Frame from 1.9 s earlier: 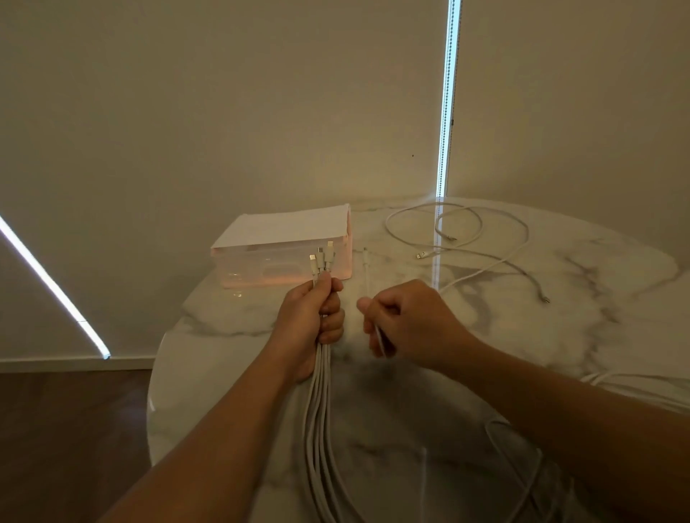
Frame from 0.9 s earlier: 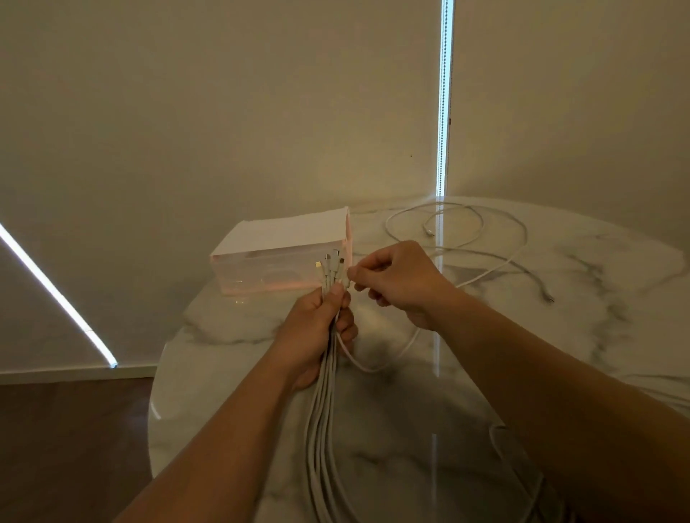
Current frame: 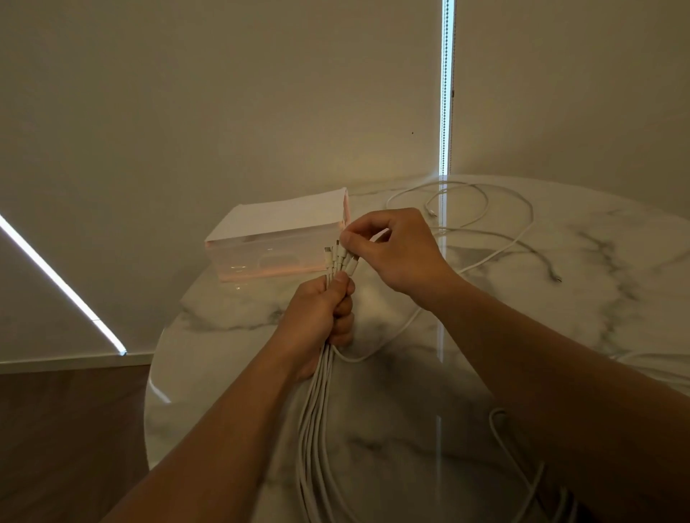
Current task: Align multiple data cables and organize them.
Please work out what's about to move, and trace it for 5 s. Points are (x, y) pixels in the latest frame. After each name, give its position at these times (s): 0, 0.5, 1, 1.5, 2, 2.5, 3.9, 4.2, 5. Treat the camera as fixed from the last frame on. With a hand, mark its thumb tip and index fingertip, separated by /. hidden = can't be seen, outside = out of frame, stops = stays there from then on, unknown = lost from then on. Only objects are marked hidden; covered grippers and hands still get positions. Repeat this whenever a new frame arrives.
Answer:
bundle of white data cables: (313, 453) (311, 452) (312, 453) (310, 463) (323, 467) (368, 497) (379, 466) (350, 389) (408, 419)
white data cable: (483, 261) (486, 260) (489, 260) (492, 259) (484, 266) (472, 316) (488, 349) (501, 382) (533, 281)
left hand: (343, 271)/(351, 294) (343, 272)/(357, 290) (336, 266)/(347, 286) (339, 267)/(359, 289) (298, 249)/(315, 267) (261, 259)/(275, 270) (244, 252)/(252, 255) (234, 274)/(238, 270) (204, 283)/(203, 275)
right hand: (342, 235)/(342, 236) (350, 245)/(347, 241) (340, 247)/(356, 255) (346, 242)/(354, 250) (336, 273)/(343, 293) (327, 363)/(335, 367) (287, 354)/(287, 382) (348, 425)/(369, 422) (467, 374)/(457, 366)

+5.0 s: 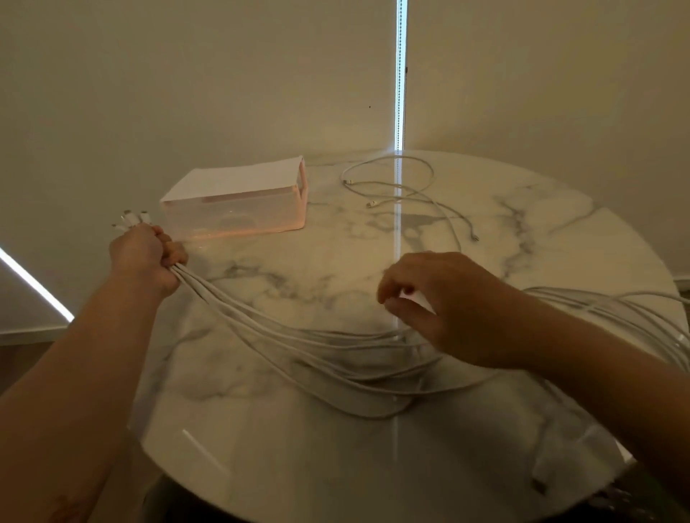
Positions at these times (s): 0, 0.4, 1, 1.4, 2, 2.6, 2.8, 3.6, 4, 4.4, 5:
bundle of white data cables: (350, 361) (361, 353) (363, 344) (366, 337) (297, 326) (305, 342) (310, 345) (344, 324) (282, 312) (332, 348) (350, 347)
white data cable: (457, 243) (470, 269) (475, 269) (470, 281) (464, 289) (454, 286) (456, 287) (472, 265) (435, 286) (461, 310) (466, 318)
left hand: (159, 241)/(157, 232) (162, 233)/(165, 224) (155, 235)/(156, 225) (148, 238)/(149, 225) (151, 233)/(153, 225) (172, 181)/(182, 189) (169, 191)/(177, 196) (139, 191)/(133, 187) (137, 225)/(135, 222) (162, 249)/(156, 257) (354, 341)/(348, 350)
right hand: (379, 302)/(375, 298) (397, 341)/(408, 333) (404, 350)/(394, 346) (418, 348)/(450, 358) (296, 304)/(328, 311) (204, 258)/(200, 271) (222, 244)/(216, 258) (273, 219)/(266, 203) (260, 320)/(305, 322) (341, 355)/(358, 348) (349, 369)/(359, 347)

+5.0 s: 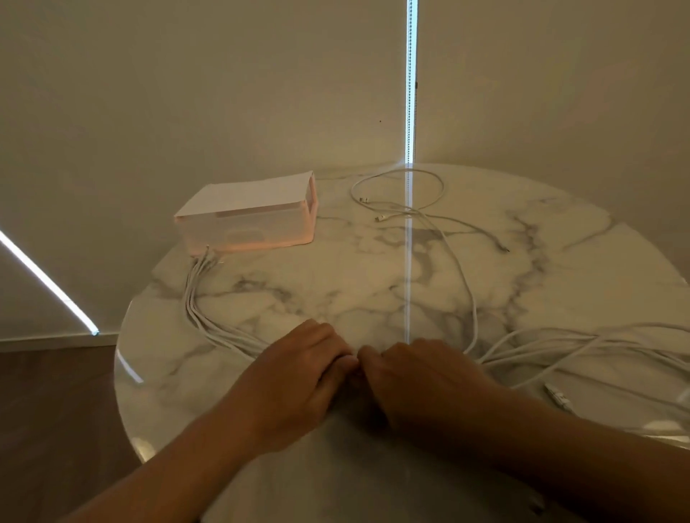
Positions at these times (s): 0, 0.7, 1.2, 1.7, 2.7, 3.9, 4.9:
bundle of white data cables: (354, 367) (343, 372) (270, 409) (261, 423) (384, 405) (428, 365) (415, 377)
white data cable: (473, 340) (519, 311) (525, 325) (532, 350) hidden hidden hidden
left hand: (357, 361)/(352, 369) (209, 338)/(190, 361) (417, 410)/(407, 391) (435, 422)/(399, 410) (272, 373)/(244, 391) (358, 386)/(337, 359) (380, 390)/(360, 360)
right hand: (353, 389)/(363, 366) (408, 386)/(428, 378) (419, 399)/(438, 390) (415, 413)/(440, 399) (532, 450)/(574, 457) (537, 378)/(567, 377) (446, 388)/(477, 397)

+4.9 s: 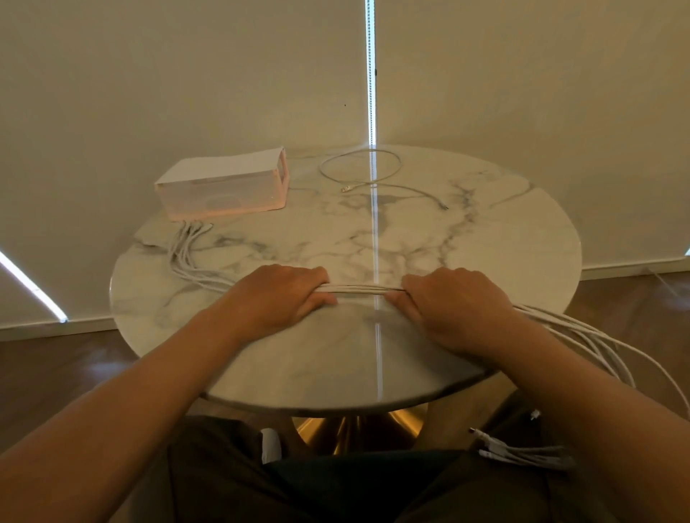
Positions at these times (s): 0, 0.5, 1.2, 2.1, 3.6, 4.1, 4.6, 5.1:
bundle of white data cables: (364, 289) (365, 290) (308, 264) (324, 312) (329, 336) (332, 339) (333, 336) (348, 332)
left hand: (337, 296)/(324, 286) (292, 282)/(275, 291) (261, 237)/(287, 284) (264, 201)/(271, 203) (275, 198)/(289, 210) (278, 198)/(293, 210) (280, 199)/(293, 209) (262, 199)/(272, 206)
right hand: (385, 289)/(411, 301) (401, 291)/(426, 254) (314, 267)/(333, 278) (293, 325)/(326, 324) (261, 190)/(269, 192) (268, 191)/(277, 189) (270, 184)/(277, 183) (261, 183)/(279, 204)

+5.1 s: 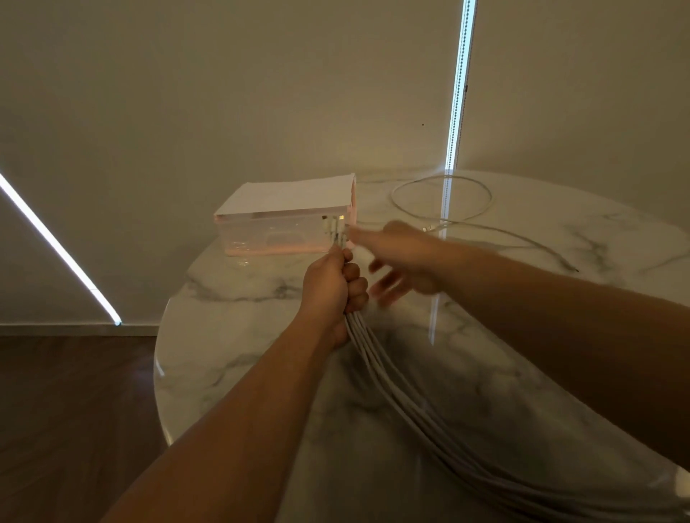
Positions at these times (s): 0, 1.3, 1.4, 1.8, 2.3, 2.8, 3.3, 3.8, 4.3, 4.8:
bundle of white data cables: (447, 448) (422, 450) (418, 447) (417, 448) (417, 450) (458, 452) (457, 447) (447, 439) (443, 442) (454, 431)
white data cable: (443, 177) (443, 177) (443, 177) (443, 177) (443, 177) (447, 175) (436, 178) (413, 208) (408, 216) (409, 238)
left hand: (338, 247)/(351, 259) (358, 233)/(367, 248) (357, 231)/(365, 246) (352, 232)/(361, 250) (364, 248)/(370, 264) (336, 249)/(343, 262) (326, 244)/(343, 260) (332, 242)/(361, 255) (341, 239)/(361, 256) (315, 248)/(329, 257)
right hand: (342, 232)/(358, 254) (321, 200)/(321, 233) (324, 212)/(325, 243) (320, 178)/(313, 228) (332, 192)/(341, 239) (532, 256)/(538, 251) (460, 293)/(466, 291) (361, 273)/(361, 286) (348, 252)/(346, 274) (352, 310)/(358, 320)

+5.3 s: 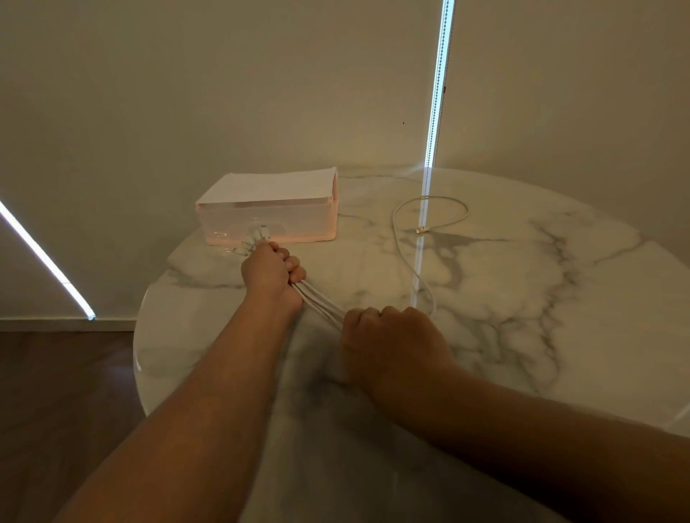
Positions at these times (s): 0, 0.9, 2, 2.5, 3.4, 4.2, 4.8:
bundle of white data cables: (336, 318) (390, 360) (349, 381) (382, 375) (379, 400) (367, 404) (326, 407)
white data cable: (408, 264) (478, 301) (455, 309) (476, 334) (540, 382) (636, 409) (638, 406)
left hand: (271, 247)/(277, 247) (244, 262)/(239, 249) (229, 264)/(217, 267) (384, 373)/(388, 376) (313, 389)/(286, 386) (232, 348)/(231, 346) (460, 441)/(460, 435)
right hand: (370, 367)/(376, 365) (403, 375)/(414, 361) (404, 409)/(375, 382) (375, 403)/(363, 362) (431, 420)/(451, 396) (489, 471)/(489, 440) (479, 450)/(516, 454)

